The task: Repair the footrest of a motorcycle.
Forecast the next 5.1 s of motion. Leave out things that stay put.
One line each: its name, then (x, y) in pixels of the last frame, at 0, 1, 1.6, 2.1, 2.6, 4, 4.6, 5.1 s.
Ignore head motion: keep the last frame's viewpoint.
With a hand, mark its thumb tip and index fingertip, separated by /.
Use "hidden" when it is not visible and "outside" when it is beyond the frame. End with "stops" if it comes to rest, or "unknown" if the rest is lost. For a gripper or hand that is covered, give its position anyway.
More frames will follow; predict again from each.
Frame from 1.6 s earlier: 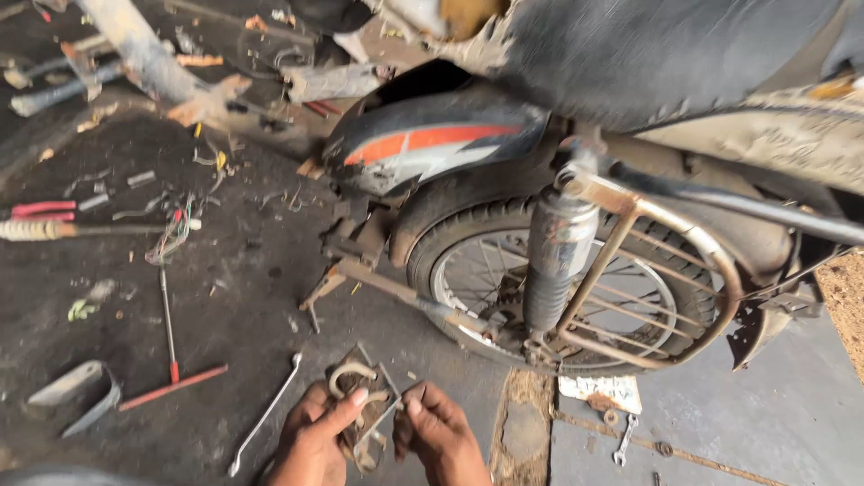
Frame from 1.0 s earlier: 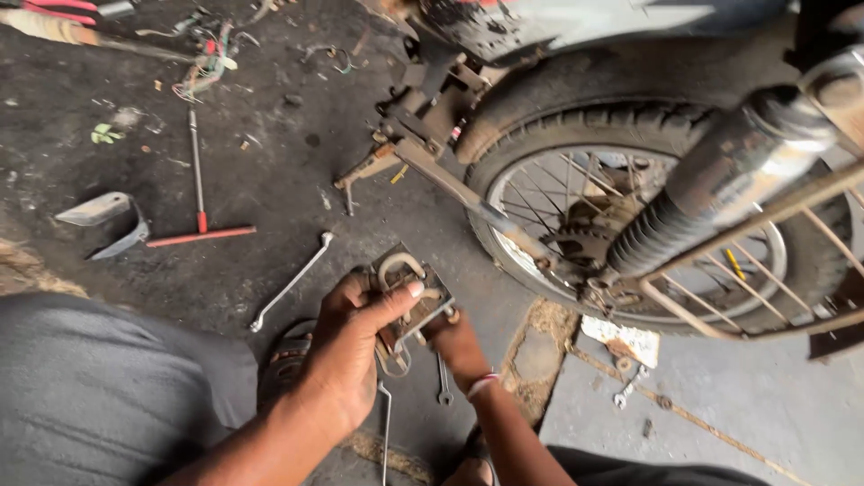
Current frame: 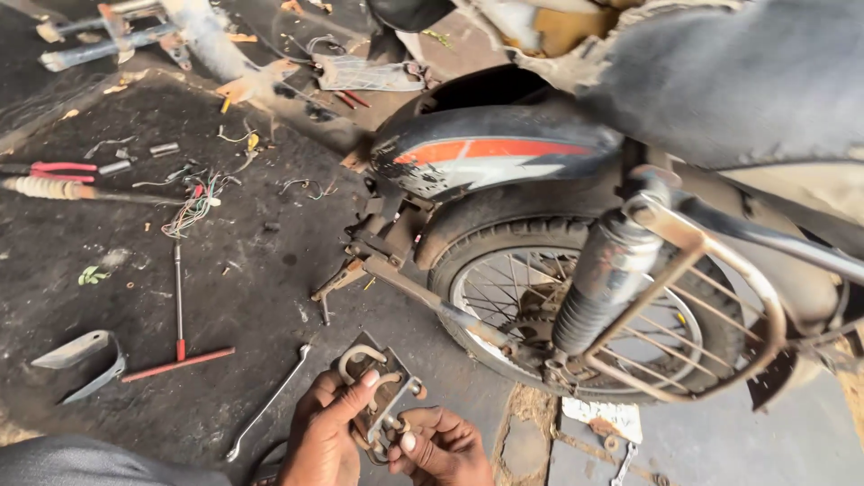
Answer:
rusty metal footrest bracket with spring: (375, 394) (381, 396) (381, 390) (380, 400) (382, 400) (358, 404) (384, 414) (372, 425)
dark open-ended spanner: outside outside outside outside outside outside (443, 471) (466, 453)
left hand: (361, 375)/(366, 373) (373, 384)/(376, 374) (369, 376)/(369, 374) (376, 390)/(382, 376) (376, 383)/(379, 373) (346, 408)/(341, 365) (367, 422)/(367, 380) (370, 416)/(357, 387)
right hand: (408, 434)/(402, 425) (424, 424)/(395, 443) (427, 414)/(393, 445) (413, 419)/(391, 422) (398, 420)/(384, 405) (447, 431)/(455, 434) (415, 464)/(424, 441) (470, 454)/(483, 434)

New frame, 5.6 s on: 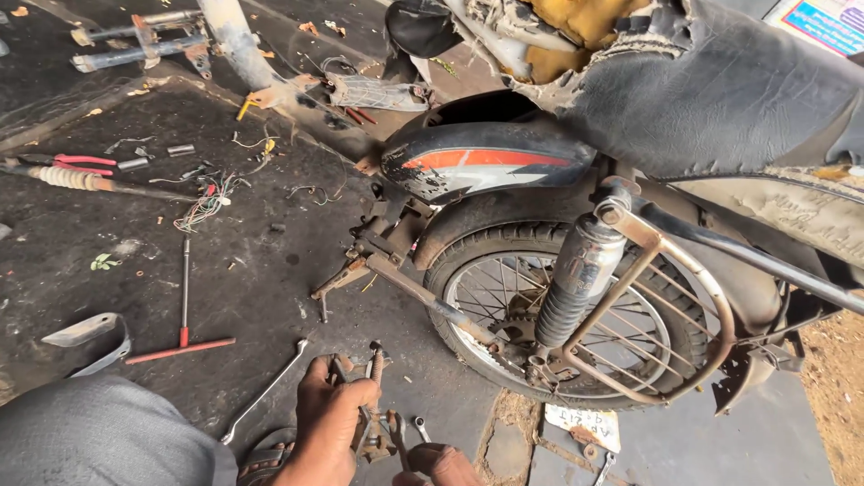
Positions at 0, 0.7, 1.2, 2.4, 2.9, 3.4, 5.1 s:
rusty metal footrest bracket with spring: (369, 402) (375, 405) (393, 418) (391, 425) (373, 415) (370, 389) (370, 374)
dark open-ended spanner: (401, 446) (419, 447) (416, 438) (411, 445) (427, 431) (415, 442) (397, 436)
left hand: (371, 388)/(357, 369) (382, 399)/(369, 375) (389, 397)/(382, 372) (383, 410)/(385, 385) (380, 406)/(377, 380) (378, 392)/(371, 369) (340, 358)/(345, 340)
right hand: (401, 471)/(414, 461) (423, 449)/(427, 440) (430, 418)/(423, 424) (432, 410)/(427, 430) (464, 419)/(462, 410) (460, 420)/(463, 425) (419, 446)/(429, 434)

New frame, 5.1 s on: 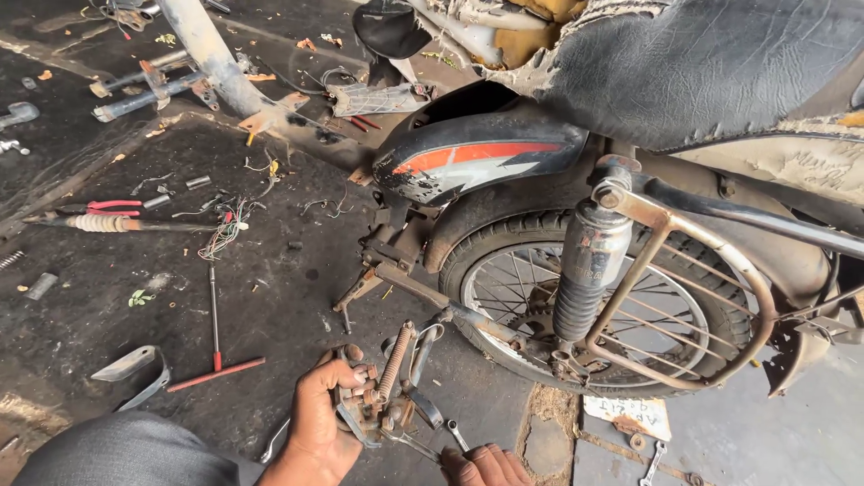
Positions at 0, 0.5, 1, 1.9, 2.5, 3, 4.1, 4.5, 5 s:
rusty metal footrest bracket with spring: (382, 389) (378, 385) (388, 408) (416, 429) (409, 413) (411, 416) (385, 407) (388, 406) (391, 416)
dark open-ended spanner: (419, 448) (420, 451) (422, 455) (454, 472) (447, 465) (455, 471) (434, 470) (432, 463) (429, 464)
left hand: (350, 375)/(355, 356) (347, 373)/(345, 359) (374, 394)/(362, 386) (406, 427)/(401, 404) (397, 411)/(395, 389) (404, 401)/(402, 364) (387, 396)/(389, 375) (397, 411)/(395, 387) (375, 401)/(383, 372)

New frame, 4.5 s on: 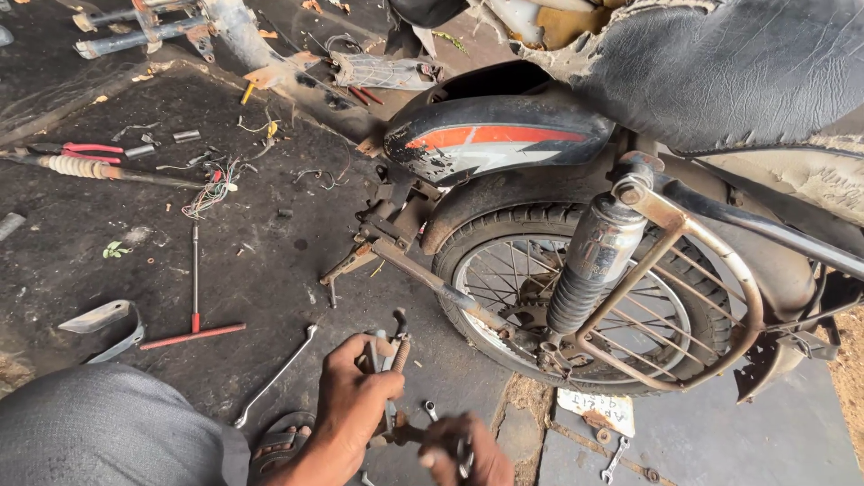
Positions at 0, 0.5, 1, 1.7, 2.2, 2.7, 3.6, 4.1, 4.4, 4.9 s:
rusty metal footrest bracket with spring: (386, 378) (388, 388) (402, 409) (397, 416) (390, 363) (354, 335) (393, 387) (395, 393) (386, 386) outside
dark open-ended spanner: (423, 436) (416, 437) (431, 434) (423, 436) (426, 425) (377, 425) (404, 431) (435, 421) (403, 431) (483, 370)
left hand: (395, 383)/(394, 359) (375, 371)/(382, 344) (413, 406)/(412, 385) (401, 407)/(411, 384) (401, 371)/(395, 355) (370, 339)/(361, 326) (392, 370)/(399, 354) (404, 384)/(409, 366) (397, 379)/(398, 362) outside
right hand: (417, 455)/(424, 439) (428, 421)/(428, 425) (456, 392)/(457, 395) (443, 396)/(444, 405) (455, 415)/(458, 414) (387, 467)/(395, 453) (427, 404)/(420, 429) (456, 398)/(459, 405) (433, 409)/(434, 434) (501, 346)/(505, 361)

